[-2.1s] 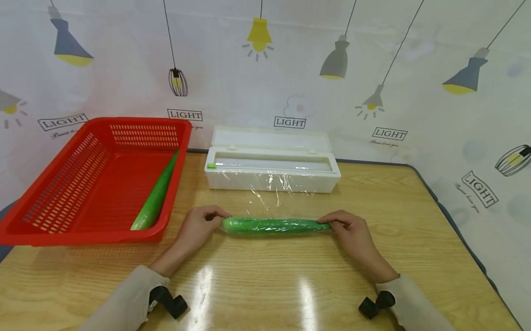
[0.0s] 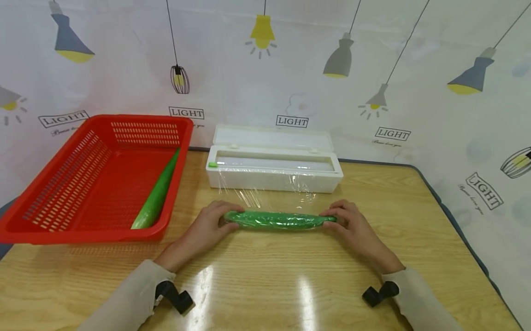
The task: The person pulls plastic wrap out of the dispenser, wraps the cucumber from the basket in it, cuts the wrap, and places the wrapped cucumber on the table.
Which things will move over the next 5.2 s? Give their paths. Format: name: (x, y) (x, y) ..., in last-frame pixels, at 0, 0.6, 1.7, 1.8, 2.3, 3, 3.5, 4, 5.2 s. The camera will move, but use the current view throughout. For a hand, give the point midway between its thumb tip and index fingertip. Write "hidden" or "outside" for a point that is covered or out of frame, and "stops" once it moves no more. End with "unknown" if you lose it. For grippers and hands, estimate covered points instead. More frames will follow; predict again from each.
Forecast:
green cucumber: (280, 221) (278, 215) (276, 209) (276, 208) (277, 205) (279, 199) stops
clear plastic wrap sheet: (278, 204) (277, 199) (275, 196) (275, 195) (277, 193) (278, 190) (277, 188) stops
left hand: (243, 215) (239, 206) (239, 205) (239, 204) (240, 202) (240, 195) (240, 194) (238, 190) (222, 164)
right hand: (321, 217) (321, 211) (319, 208) (319, 208) (319, 204) (319, 201) stops

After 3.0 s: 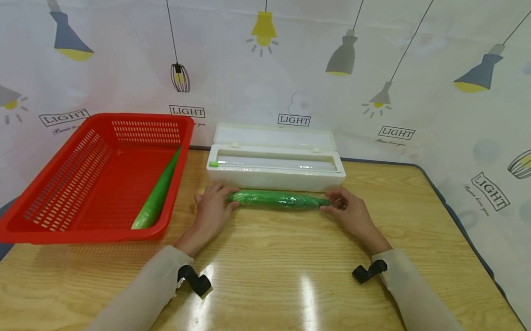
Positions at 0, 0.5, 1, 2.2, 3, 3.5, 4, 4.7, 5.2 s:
green cucumber: (280, 200) (279, 197) (278, 195) (275, 196) (273, 200) (274, 200) (272, 200) (251, 207) (251, 207)
clear plastic wrap sheet: (279, 191) (278, 190) (278, 188) (274, 189) (272, 190) (273, 190) (271, 190) (247, 197) (247, 197)
left hand: (241, 195) (241, 193) (239, 189) (223, 163) stops
right hand: (321, 201) (320, 200) (318, 200) (318, 199) (320, 201) (320, 201) (321, 201) (339, 173) (267, 158)

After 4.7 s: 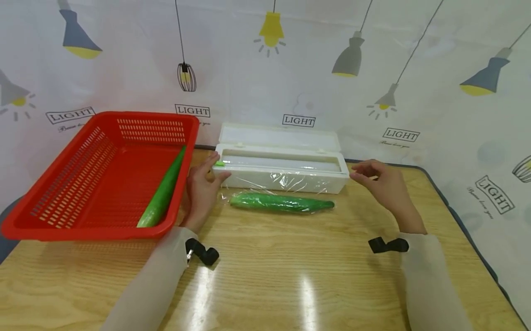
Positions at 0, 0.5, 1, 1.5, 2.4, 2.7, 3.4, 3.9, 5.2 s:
right hand: (343, 174) (273, 158) (228, 160) (220, 164) (227, 163) (231, 163) (238, 164) (246, 165) (276, 168)

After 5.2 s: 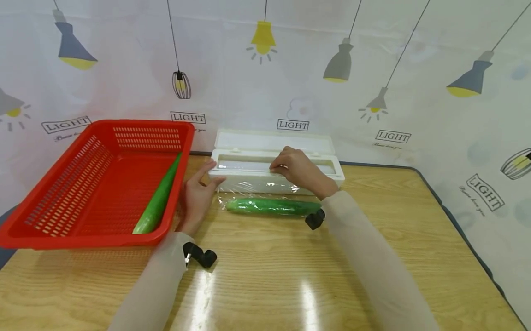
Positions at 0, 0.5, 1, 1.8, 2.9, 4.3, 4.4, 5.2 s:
small green slide cutter: hidden hidden hidden hidden (313, 172) (333, 174) (332, 173) (338, 174)
right hand: (271, 171) (274, 171) (289, 171) (304, 173) (309, 172) (330, 174) (330, 174) (351, 189)

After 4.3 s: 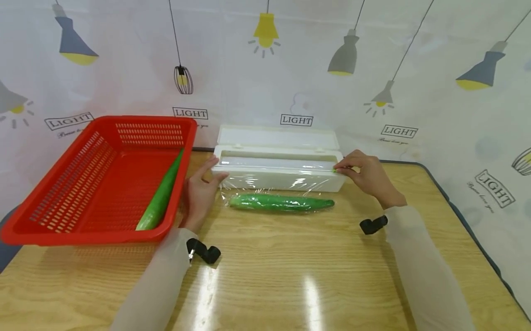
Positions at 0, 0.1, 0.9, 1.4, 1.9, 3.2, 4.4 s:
green cucumber: (281, 203) (281, 203) (281, 203) (281, 203) (281, 203) (277, 207) (279, 233)
clear plastic wrap sheet: (280, 193) (280, 193) (280, 193) (280, 193) (280, 193) (276, 199) (278, 224)
left hand: (225, 166) (226, 166) (225, 164) (225, 164) (224, 160) (226, 194) (229, 213)
right hand: (334, 170) (335, 170) (355, 186) (357, 186) (338, 197) (322, 209) (331, 229)

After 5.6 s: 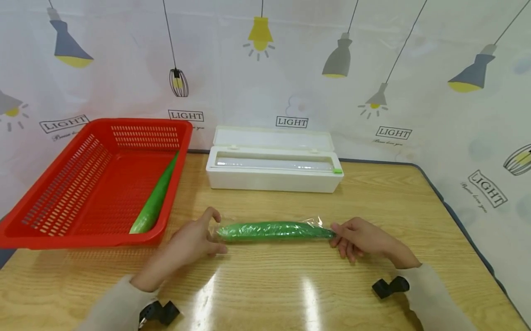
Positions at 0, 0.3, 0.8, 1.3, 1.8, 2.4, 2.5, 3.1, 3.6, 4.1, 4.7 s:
green cucumber: (275, 231) (276, 229) (275, 229) (276, 231) (275, 231) (275, 228) (275, 228) (277, 228) (276, 227) (276, 223) (276, 219)
left hand: (227, 230) (228, 229) (227, 228) (229, 229) (230, 235) (233, 229) (234, 229) (233, 221) (237, 220) (234, 216) (225, 220)
right hand: (331, 233) (333, 231) (322, 232) (324, 231) (323, 226) (325, 223) (324, 224) (323, 232) (323, 229) (327, 225) (327, 217)

